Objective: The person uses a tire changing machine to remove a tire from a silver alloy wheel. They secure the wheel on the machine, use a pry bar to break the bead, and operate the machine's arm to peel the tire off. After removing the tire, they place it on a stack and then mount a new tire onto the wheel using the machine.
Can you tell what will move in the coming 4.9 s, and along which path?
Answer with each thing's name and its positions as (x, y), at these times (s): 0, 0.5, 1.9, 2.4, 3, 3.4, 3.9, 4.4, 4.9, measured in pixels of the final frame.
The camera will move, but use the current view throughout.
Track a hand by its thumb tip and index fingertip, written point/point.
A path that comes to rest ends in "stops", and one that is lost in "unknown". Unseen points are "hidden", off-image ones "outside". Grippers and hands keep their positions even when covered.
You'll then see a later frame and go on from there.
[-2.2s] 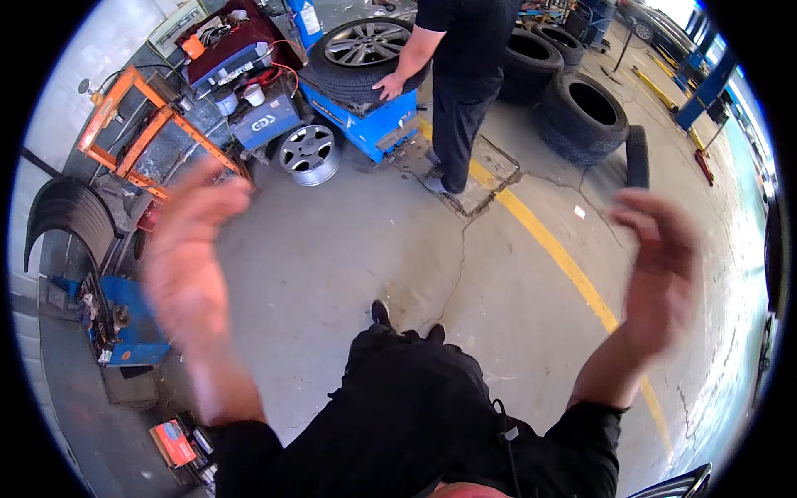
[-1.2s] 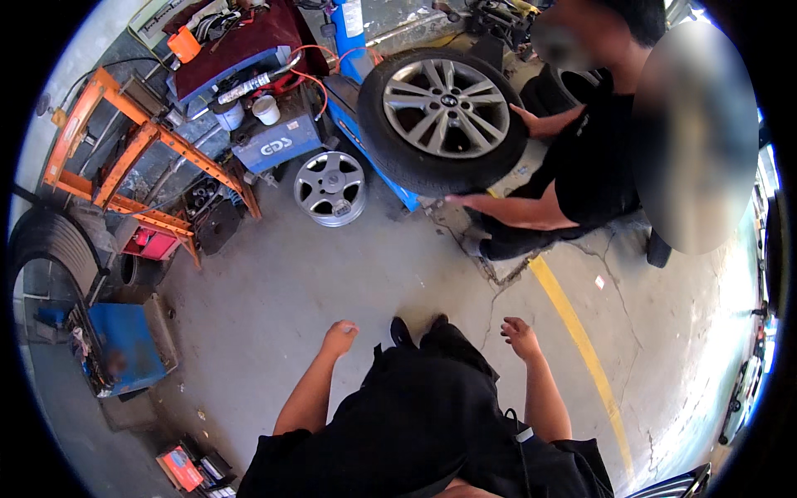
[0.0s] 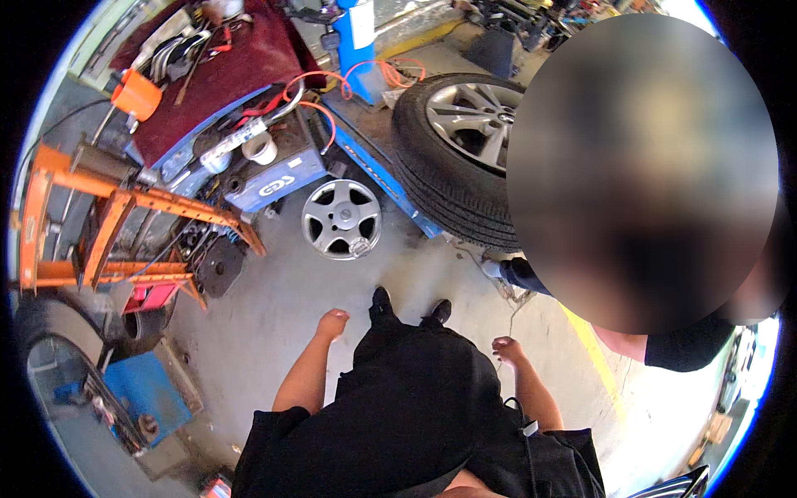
right hand: (490, 342)/(490, 341) (472, 340)/(472, 339) (476, 341)/(476, 339) (474, 342)/(476, 339) (479, 337)/(480, 336) stops

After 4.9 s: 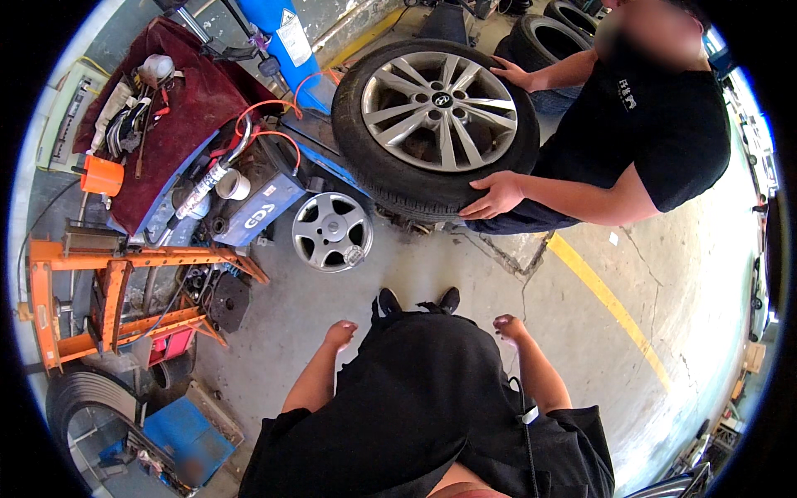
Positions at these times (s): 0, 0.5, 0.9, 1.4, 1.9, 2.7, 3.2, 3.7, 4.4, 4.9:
left hand: (356, 324)/(357, 328) (356, 326)/(357, 330) (351, 322)/(351, 325) (341, 325)/(342, 326) (327, 352)/(327, 349) (370, 267)/(367, 261) (365, 233)/(356, 222) (362, 153)/(353, 130) (375, 147)/(371, 121) (372, 146)/(370, 121)
right hand: (492, 322)/(493, 321) (489, 323)/(490, 321) (484, 321)/(486, 319) (469, 311)/(467, 312) (482, 230)/(461, 229) (496, 198)/(481, 194) (499, 191)/(471, 186) (464, 218)/(445, 207) (464, 218)/(442, 203) (470, 212)/(454, 199)

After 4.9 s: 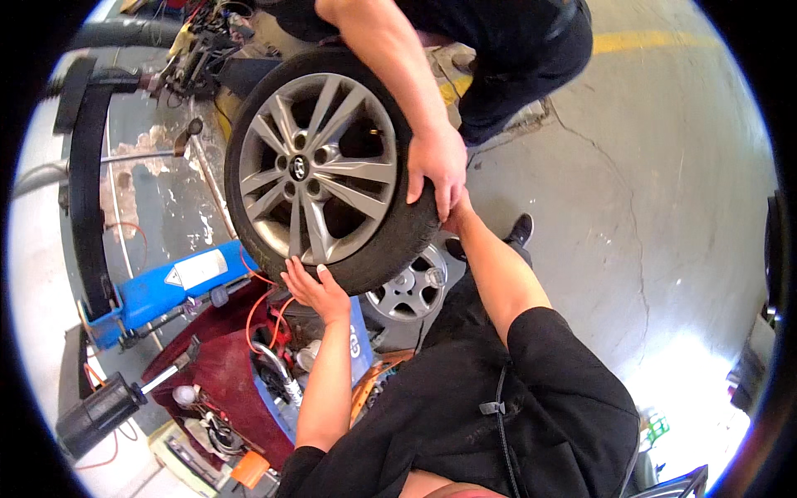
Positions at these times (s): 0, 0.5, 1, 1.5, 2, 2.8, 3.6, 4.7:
silver alloy wheel with black tire: (318, 171) (326, 183) (278, 167) (227, 160) (230, 156) (272, 158) (323, 176) (321, 175)
left hand: (321, 268)/(294, 259) (361, 246)/(343, 228) (313, 250)/(304, 230) (294, 258)/(269, 234) (299, 263)/(276, 236) (314, 251)/(299, 223) (359, 249)/(338, 233) (449, 228)/(461, 194)
right hand: (445, 173)/(422, 183) (495, 262)/(483, 267) (491, 294)/(480, 296) (514, 308)/(503, 301) (499, 308)/(490, 302) (480, 312)/(475, 303) (498, 300)/(498, 294) (408, 121)/(431, 85)

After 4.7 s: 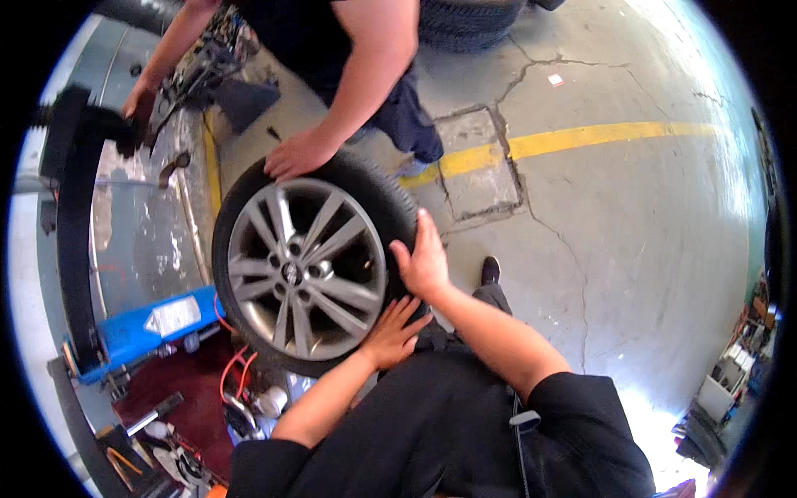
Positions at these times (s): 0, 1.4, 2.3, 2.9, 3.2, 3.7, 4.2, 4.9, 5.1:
steel pry bar: hidden (520, 136) (563, 229) (312, 274) (348, 258) (343, 260) (342, 257) (328, 263) (328, 263)
black swing arm with mounting head: (72, 168) (72, 168) (110, 168) (125, 169) (127, 183) (134, 182) (134, 172) stops
left hand: (414, 339)/(430, 314) (427, 269)/(431, 243) (215, 170)/(169, 185) (207, 154)/(198, 158) (234, 175)/(222, 171) (251, 178)/(235, 173) (254, 175)/(243, 178) (260, 175)/(246, 172) (262, 179)/(246, 174)
right hand: (397, 245)/(425, 212) (563, 111)/(548, 118) (517, 257)/(540, 263) (319, 292)/(304, 257) (295, 295)/(273, 270) (298, 291)/(296, 282) (301, 288)/(300, 280) (275, 258)/(266, 247) (155, 155)/(141, 117)

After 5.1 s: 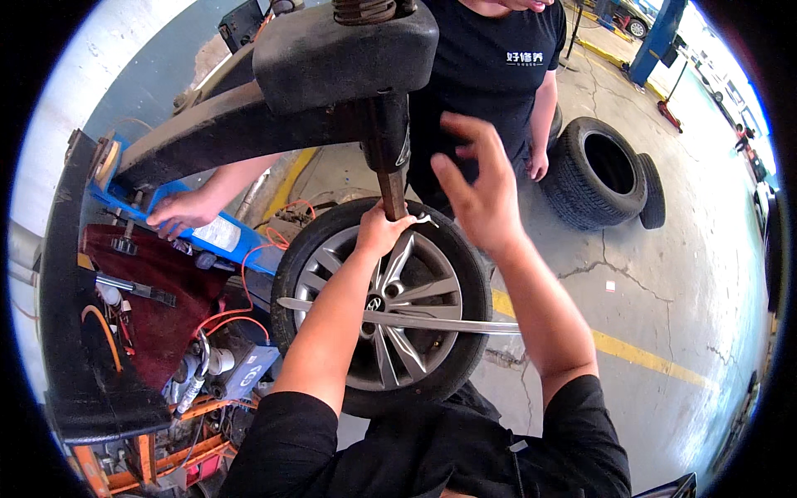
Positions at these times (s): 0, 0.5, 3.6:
left hand: (413, 221)/(400, 202) (418, 215)/(404, 204) (120, 230)/(128, 234)
right hand: (438, 162)/(453, 121) (376, 160)/(395, 137) unknown

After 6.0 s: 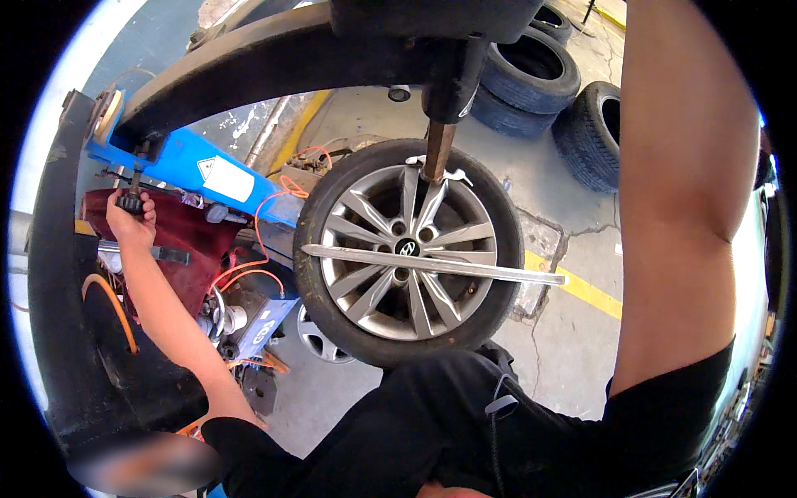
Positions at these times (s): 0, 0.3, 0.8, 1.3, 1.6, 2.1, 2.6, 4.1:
black swing arm with mounting head: hidden hidden (375, 64) (366, 59) (378, 61) (377, 40) (376, 58) hidden
left hand: (120, 187)/(138, 189) (111, 204)/(131, 194) (523, 163)/(532, 130) (467, 83)/(473, 46) (473, 84)/(488, 45) (291, 183)/(261, 162) (135, 189)/(129, 187) (169, 184)/(130, 192)

